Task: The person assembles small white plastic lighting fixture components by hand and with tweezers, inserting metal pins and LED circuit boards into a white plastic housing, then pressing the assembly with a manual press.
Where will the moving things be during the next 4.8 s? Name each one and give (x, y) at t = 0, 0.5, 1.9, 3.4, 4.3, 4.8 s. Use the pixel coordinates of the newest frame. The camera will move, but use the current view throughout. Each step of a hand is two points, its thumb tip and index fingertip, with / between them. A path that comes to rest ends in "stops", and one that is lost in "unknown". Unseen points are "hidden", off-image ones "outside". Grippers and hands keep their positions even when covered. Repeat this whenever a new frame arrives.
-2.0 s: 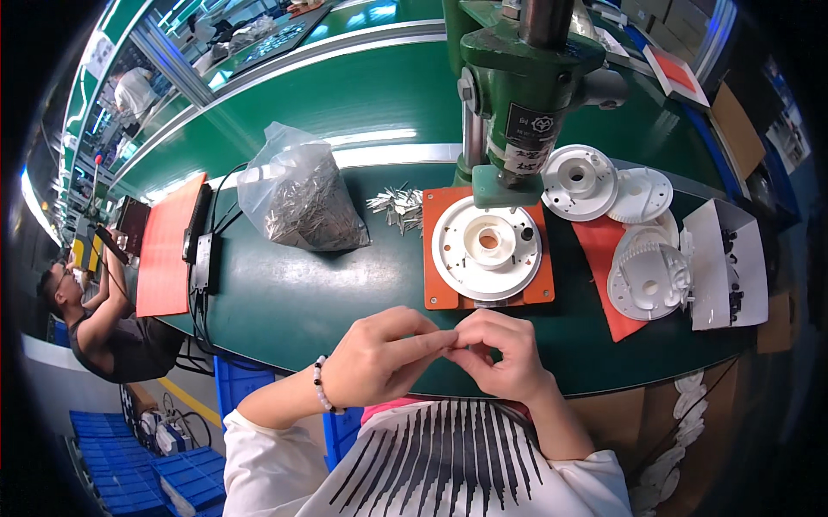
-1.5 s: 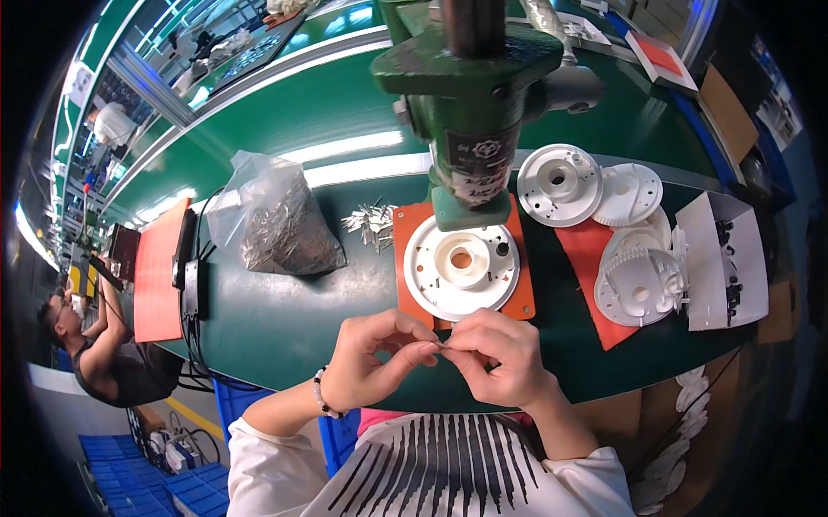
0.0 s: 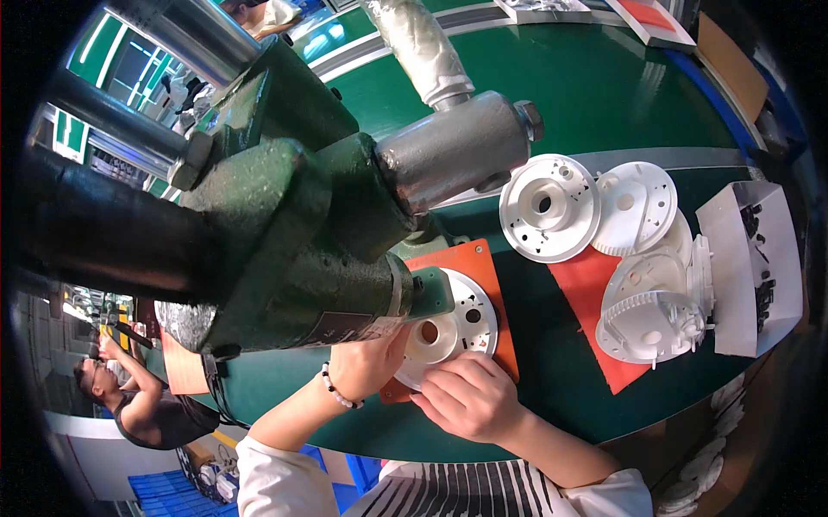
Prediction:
metal press lever with red knob: (414, 41) (414, 41) (414, 41) (414, 41) (566, 220) hidden
left hand: (409, 323)/(413, 308) (412, 322)/(414, 302) (406, 320)/(409, 306) (452, 356)/(372, 259) (446, 347)/(391, 260) (469, 323)/(384, 250)
right hand: (421, 397)/(431, 386) (424, 393)/(430, 385) (425, 392)/(432, 385) outside (520, 290)/(546, 313) unknown

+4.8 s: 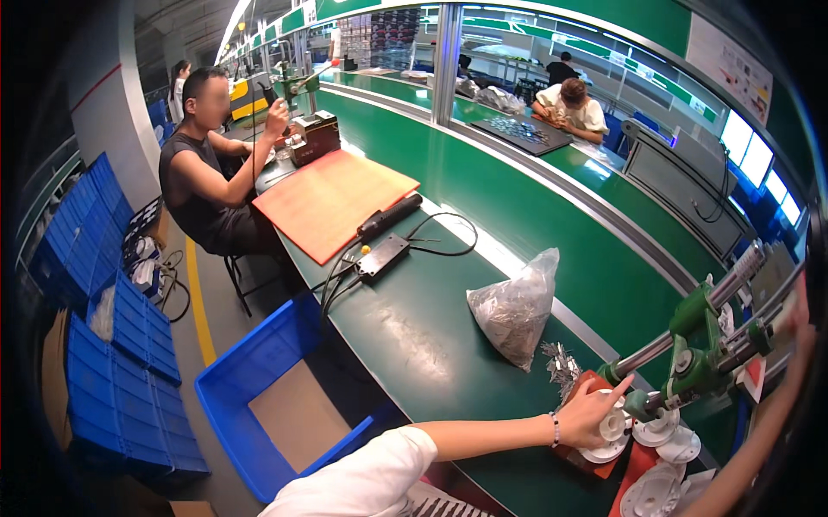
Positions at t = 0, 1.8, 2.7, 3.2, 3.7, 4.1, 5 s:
white round plastic housing: (604, 427) (358, 232) stops
white round plastic housing: (651, 498) (588, 474) (606, 433) (559, 466) (591, 429) (590, 428) (597, 423)
metal press lever with red knob: (781, 300) (738, 342) stops
left hand: (606, 436)/(628, 372) (494, 376)/(512, 352) (573, 466)/(605, 435) (602, 431)/(588, 436) (583, 445)/(610, 402) (585, 439)/(608, 402) (586, 437)/(610, 400)
right hand: (805, 315)/(800, 313) (625, 474)/(632, 460) (624, 470)/(634, 454) (605, 472)/(612, 450) (620, 435)/(626, 426) (620, 434)/(624, 428) (611, 454)/(625, 438)

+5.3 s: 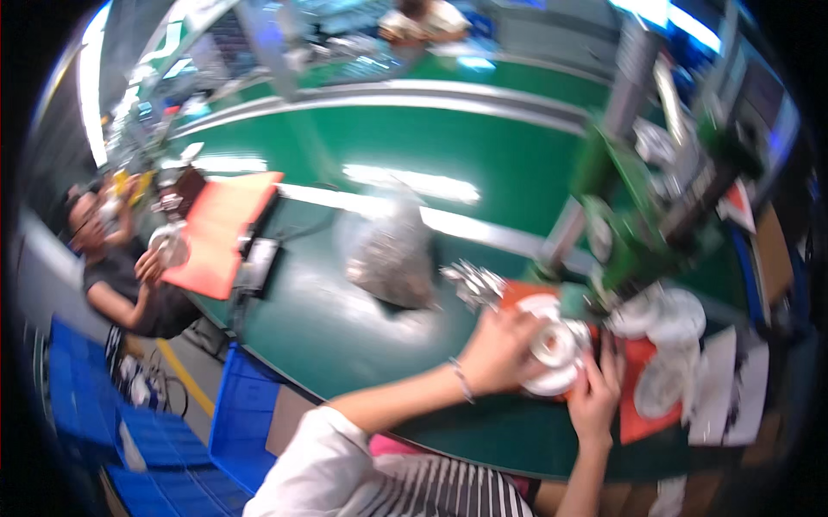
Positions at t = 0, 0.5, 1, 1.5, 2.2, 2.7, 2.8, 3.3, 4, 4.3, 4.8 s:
white round plastic housing: (550, 345) (541, 344) (530, 342) (547, 344) stops
left hand: (542, 364)/(544, 321) (527, 356)/(532, 320) (509, 359)/(522, 309) (530, 362)/(542, 313) (538, 364)/(547, 314) (542, 364)/(548, 315) (541, 364)/(547, 315) (483, 279)/(491, 261) (444, 253)/(444, 251) (447, 253)/(445, 250) (515, 397)/(513, 398)
right hand: (581, 371)/(585, 346) (709, 382)/(717, 371) (712, 383)/(725, 368) (748, 363)/(753, 362) (590, 343)/(590, 331) (586, 345)/(585, 335) (585, 346)/(584, 335) (634, 372)/(649, 347) (641, 411)/(644, 401) (638, 410)/(640, 402) (540, 410)/(541, 397)

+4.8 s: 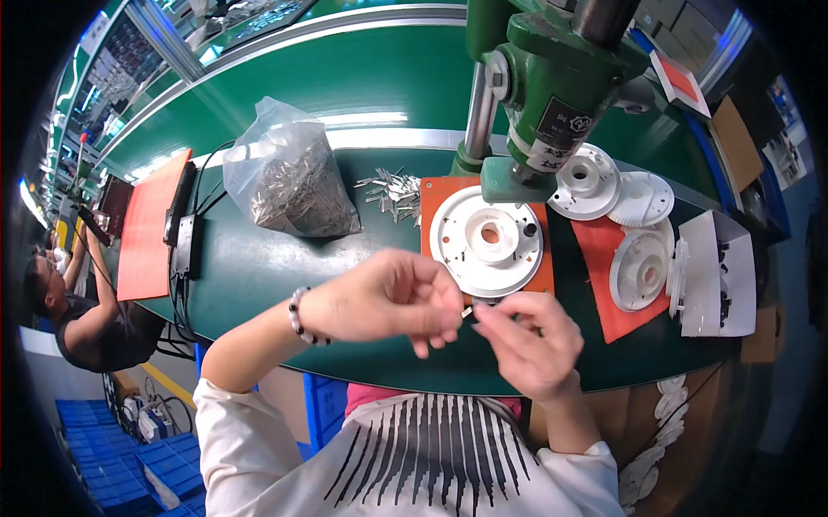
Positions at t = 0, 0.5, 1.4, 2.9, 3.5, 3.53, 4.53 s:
small flat metal pin: (467, 311) (475, 345) (479, 377) hidden (501, 224) (500, 223) hidden
left hand: (451, 315)/(453, 316) (463, 347)/(447, 332) (475, 374)/(474, 373) (468, 272)/(475, 261) stops
right hand: (494, 324)/(487, 309) (488, 339)/(486, 335) (482, 378)/(483, 352) (516, 220)/(519, 216) (509, 228)/(519, 221) (510, 229)/(521, 223) (504, 224)/(510, 211)

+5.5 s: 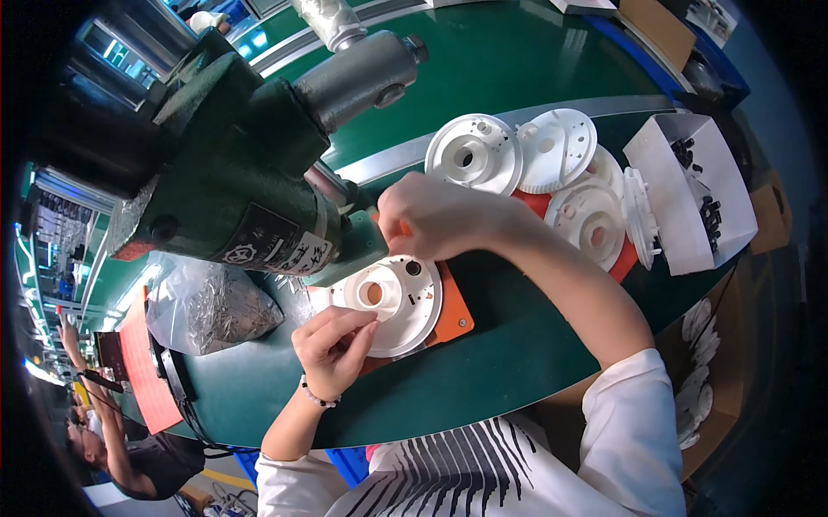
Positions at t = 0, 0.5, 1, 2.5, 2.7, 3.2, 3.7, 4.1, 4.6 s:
small flat metal pin: hidden hidden (403, 396) (381, 372) (391, 387) (337, 308) hidden hidden hidden
left hand: (372, 322)/(370, 314) (373, 322)/(372, 317) (404, 400)/(374, 308) (395, 397)/(384, 380) (385, 403)/(381, 387) (332, 311)/(330, 306) (353, 292)/(360, 272) stops
right hand: (398, 250)/(403, 236) (399, 254)/(416, 227) (420, 391)/(406, 384) (403, 392)/(398, 373) (395, 395)/(387, 352) (394, 365)/(392, 325) (400, 354)/(399, 337) (402, 360)/(404, 348) (401, 362)/(401, 350)

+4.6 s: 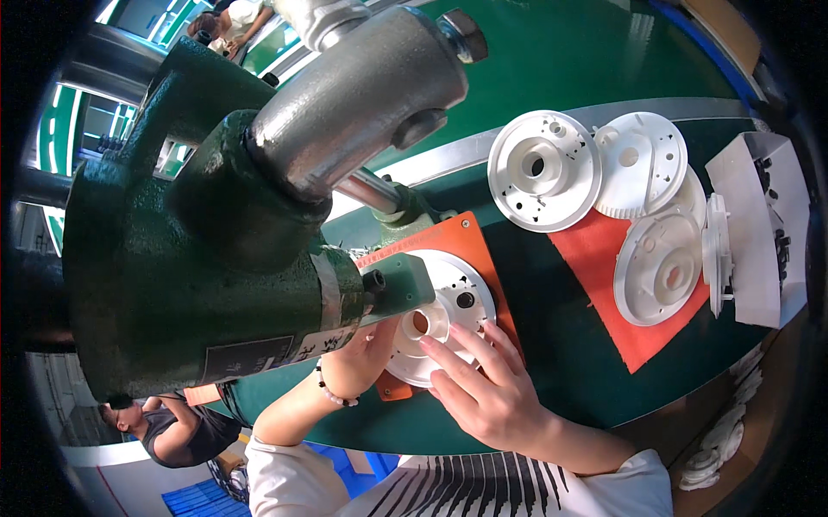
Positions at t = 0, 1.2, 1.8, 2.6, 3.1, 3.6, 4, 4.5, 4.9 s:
white round plastic housing: (431, 321) hidden (439, 311) (487, 255) (471, 292) (463, 298) (455, 305) (255, 394) (222, 359)
white round plastic housing: (659, 269) (659, 269) (659, 269) (659, 269) (659, 269) (659, 269) (659, 269) (674, 291) (693, 255)
metal press lever with red knob: (314, 16) (314, 16) (314, 16) (524, 134) (596, 208) hidden hidden (79, 84) hidden
small black plastic insert: (466, 300) (466, 300) (466, 300) hidden hidden hidden (453, 315) (231, 402) hidden
left hand: (396, 304)/(402, 297) (396, 306)/(401, 292) (435, 357)/(393, 277) (480, 298)/(424, 219) (472, 321)/(416, 239) (460, 313)/(399, 243) (443, 346)/(377, 245) (246, 419)/(225, 378) (225, 364)/(216, 361)

